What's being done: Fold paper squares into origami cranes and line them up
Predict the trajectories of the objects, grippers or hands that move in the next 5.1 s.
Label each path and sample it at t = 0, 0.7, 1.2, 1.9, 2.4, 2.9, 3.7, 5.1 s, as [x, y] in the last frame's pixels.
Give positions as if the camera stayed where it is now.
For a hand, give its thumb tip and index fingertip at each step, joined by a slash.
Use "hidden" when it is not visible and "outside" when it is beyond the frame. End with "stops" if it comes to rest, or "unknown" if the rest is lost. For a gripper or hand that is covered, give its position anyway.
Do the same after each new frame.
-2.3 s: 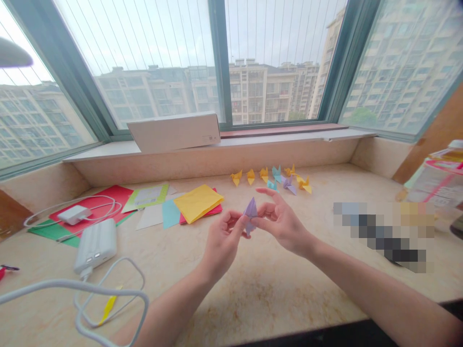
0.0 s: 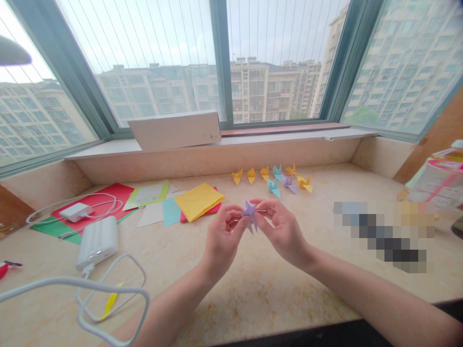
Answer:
purple origami crane: [250, 214] [251, 221] [252, 225] [245, 221] [248, 212] [250, 214] [254, 217] [251, 221]
left hand: [251, 217]/[243, 213] [252, 218]/[253, 219] [253, 217]/[251, 224] [240, 208]/[243, 214] [245, 211]/[244, 209] [249, 213]/[242, 211] [255, 228]/[257, 222] [251, 226]/[257, 219]
right hand: [256, 216]/[255, 212] [251, 217]/[247, 215] [252, 217]/[249, 221] [254, 223]/[247, 220] [253, 217]/[250, 221] [255, 216]/[254, 210] [258, 216]/[258, 217] [259, 217]/[255, 219]

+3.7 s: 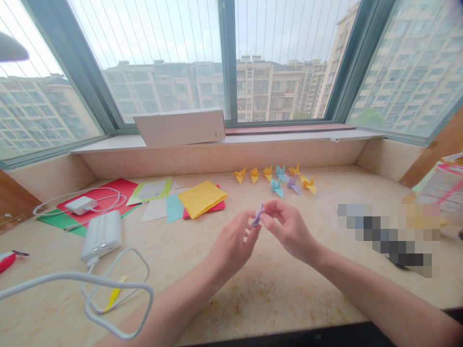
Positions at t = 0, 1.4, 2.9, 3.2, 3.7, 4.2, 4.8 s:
left hand: [258, 227]/[260, 221] [254, 224]/[261, 218] [251, 223]/[256, 218] [249, 220]/[254, 215] [251, 222]/[256, 218] stops

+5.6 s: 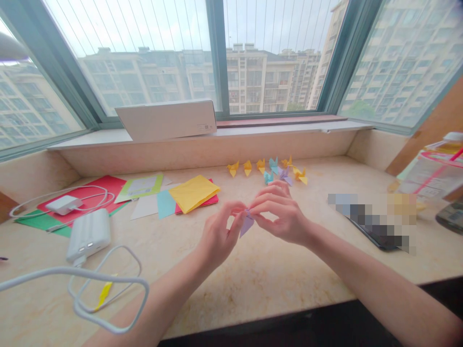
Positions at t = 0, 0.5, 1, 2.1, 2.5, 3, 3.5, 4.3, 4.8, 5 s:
right hand: [253, 215]/[252, 218] [254, 212]/[251, 215] [251, 212]/[252, 211] [249, 211]/[249, 211] [249, 209]/[250, 213] [248, 207]/[246, 212] [248, 210]/[247, 212] [251, 209]/[247, 208] [250, 210]/[248, 210] [248, 211]/[250, 215]

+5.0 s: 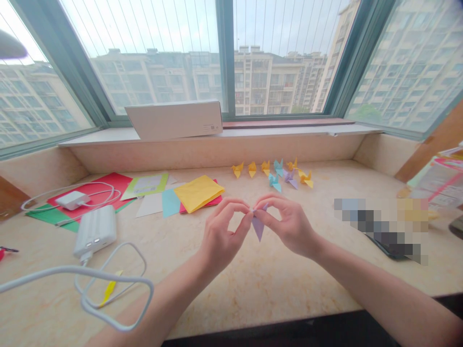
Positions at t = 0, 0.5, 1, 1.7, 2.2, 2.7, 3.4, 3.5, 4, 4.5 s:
purple origami crane: [258, 222] [257, 220] [257, 220] [256, 220] [256, 222] [250, 218] [251, 211] [256, 205] stops
left hand: [250, 214]/[251, 217] [247, 211]/[250, 214] [247, 213]/[251, 214] [247, 211]/[250, 214] [248, 210]/[249, 216] [245, 207]/[245, 212] [244, 203]/[241, 201] [246, 203]/[240, 201] [252, 208]/[254, 213] [254, 209]/[253, 219]
right hand: [255, 212]/[257, 217] [256, 209]/[252, 215] [255, 211]/[252, 216] [255, 210]/[252, 217] [254, 212]/[253, 219] [253, 213]/[246, 209] [257, 208]/[254, 209] [261, 203]/[258, 203] [265, 200]/[254, 196] [259, 201]/[263, 204]

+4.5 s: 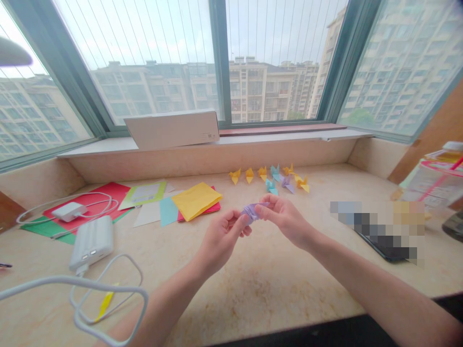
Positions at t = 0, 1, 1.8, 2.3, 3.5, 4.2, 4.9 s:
purple origami crane: [251, 212] [251, 215] [246, 209] [247, 212] [247, 207] [245, 212] [251, 222]
left hand: [250, 215]/[249, 225] [251, 218]/[248, 210] [248, 218]/[253, 218] [236, 206]/[241, 213] [250, 217]/[249, 213] [243, 211]/[243, 208] [248, 224]/[254, 217]
right hand: [255, 208]/[259, 211] [254, 213]/[250, 212] [248, 214]/[246, 221] [256, 210]/[257, 222] [247, 219]/[247, 222] [252, 219]/[248, 209] [251, 220]/[251, 215]

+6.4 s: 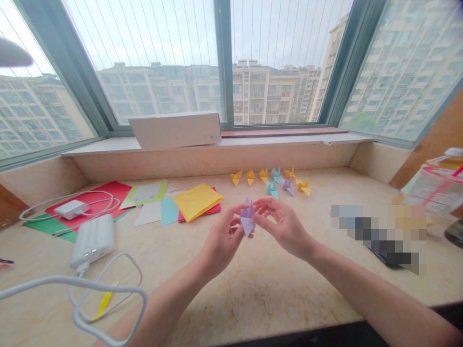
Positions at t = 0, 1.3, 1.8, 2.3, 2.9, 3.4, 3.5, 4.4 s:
purple origami crane: [247, 218] [249, 208] [248, 214] [253, 212] [260, 198] [249, 217] [249, 220] [245, 215]
left hand: [250, 223]/[250, 210] [251, 219]/[240, 212] [248, 218]/[245, 213] [246, 214]/[244, 215] [246, 218]/[245, 219] [251, 225]/[252, 218] [251, 226]/[252, 221] [238, 215]/[243, 213]
right hand: [253, 216]/[253, 207] [257, 218]/[254, 200] [253, 222]/[250, 220] [261, 208]/[259, 209] [270, 195]/[267, 198] [255, 215]/[249, 216] [258, 212]/[249, 220] [257, 207]/[250, 212]

